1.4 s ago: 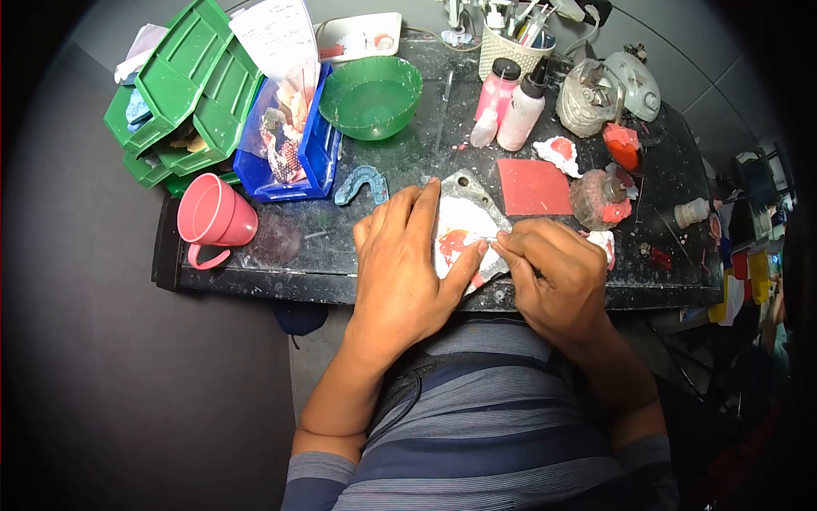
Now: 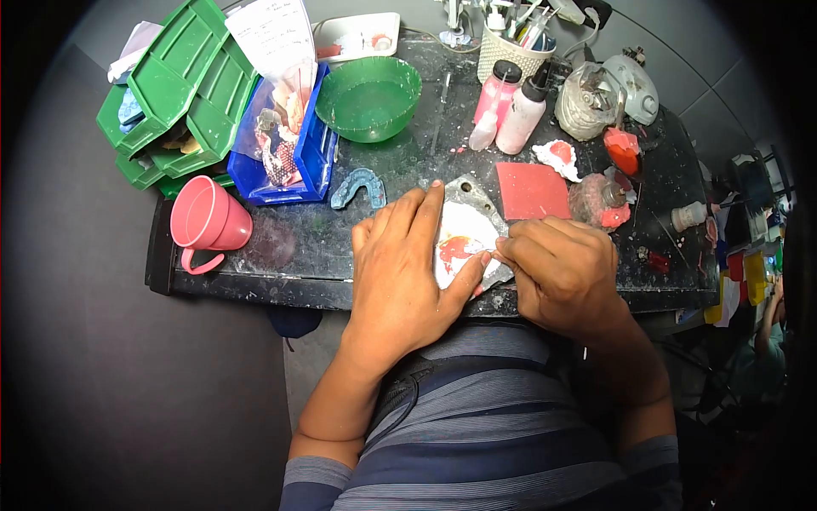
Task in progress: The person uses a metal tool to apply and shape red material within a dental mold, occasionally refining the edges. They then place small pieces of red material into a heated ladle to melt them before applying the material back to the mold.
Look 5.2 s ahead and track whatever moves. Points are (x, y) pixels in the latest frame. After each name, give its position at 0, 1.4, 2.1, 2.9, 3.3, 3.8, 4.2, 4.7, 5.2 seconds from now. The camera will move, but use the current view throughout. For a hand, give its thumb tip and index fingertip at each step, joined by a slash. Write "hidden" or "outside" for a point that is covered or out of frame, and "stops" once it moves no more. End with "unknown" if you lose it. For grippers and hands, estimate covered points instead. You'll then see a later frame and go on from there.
metal dental flask with white plaster mold: (460, 243) (457, 243) (459, 247) (456, 249) (457, 248) (457, 248) (456, 248) (457, 248) (449, 255)
metal wax carving tool: (493, 252) (512, 237) (554, 243) (490, 251) (489, 252) (491, 248) (491, 252) (492, 240) (547, 242)
left hand: (480, 262)/(435, 187) (469, 277)/(454, 219) (450, 299)/(434, 210) (474, 302)/(442, 204) (474, 302)/(442, 205) (467, 302)/(442, 205) (473, 303)/(444, 203) (470, 304)/(444, 205) (446, 330)/(406, 231)
right hand: (514, 254)/(517, 255) (524, 240)/(529, 242) (539, 241)/(543, 236) (519, 270)/(507, 252) (518, 269)/(507, 252) (514, 255)/(512, 251) (514, 261)/(510, 254) (513, 248)/(512, 244) (545, 241)/(553, 241)

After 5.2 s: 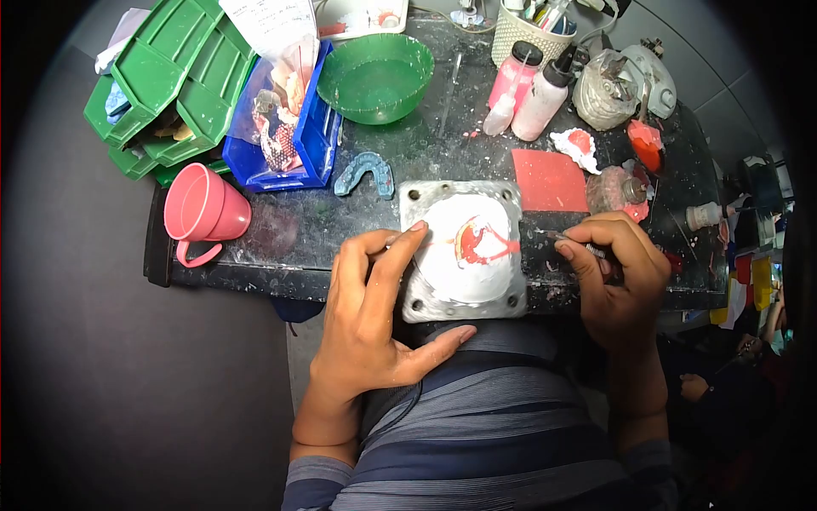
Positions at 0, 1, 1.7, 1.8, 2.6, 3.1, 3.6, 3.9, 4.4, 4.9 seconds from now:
metal dental flask with white plaster mold: (462, 249) (470, 249) (471, 249) (473, 249) (549, 326) (701, 375) (707, 383) (703, 373) (705, 406) (721, 456)
metal wax carving tool: (568, 239) (489, 260) (551, 245) (568, 252) (598, 272) hidden hidden hidden hidden (681, 330)
left hand: (457, 328)/(417, 223) (472, 317)/(441, 191) (473, 327)/(441, 190) (475, 326)/(448, 187) (511, 400)/(551, 388) (634, 436)/(749, 415) (662, 450)/(742, 404) (656, 446)/(740, 407) unknown
right hand: (566, 239)/(574, 239) (523, 262)/(518, 260) (560, 255)/(570, 253) (574, 258)/(582, 259) (602, 278)/(612, 284) (679, 360)/(678, 319) unknown

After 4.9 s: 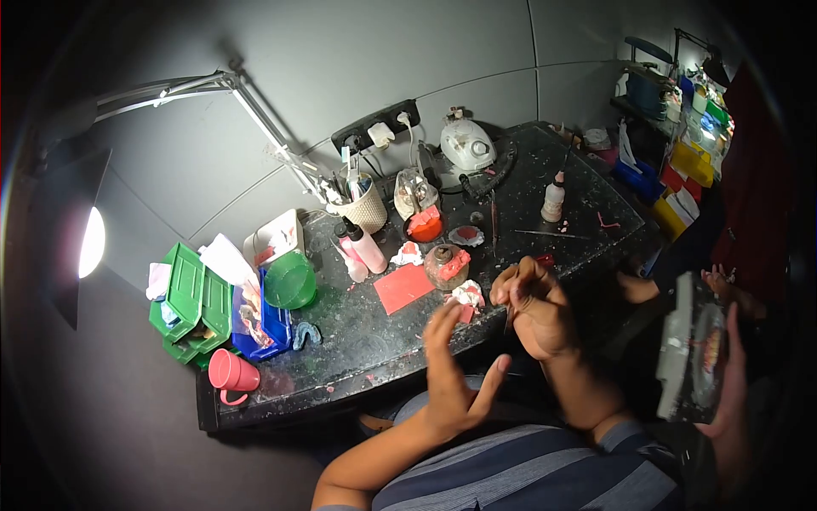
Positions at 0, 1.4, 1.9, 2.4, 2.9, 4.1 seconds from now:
metal wax carving tool: (511, 310) (507, 294) (517, 257) (507, 254) stops
small piece of red wax: (466, 313) (466, 313) (466, 313) (471, 313) (489, 297) (515, 298)
left hand: (506, 358)/(465, 315) (505, 348)/(505, 352) (462, 323)/(449, 310) (467, 321)/(458, 311) (469, 326)/(467, 311) (411, 281)/(401, 245)
right hand: (506, 285)/(513, 293) (502, 279)/(501, 288) (513, 243)/(520, 244) (476, 307)/(482, 294) (484, 304)/(489, 292) (584, 338)/(605, 337)

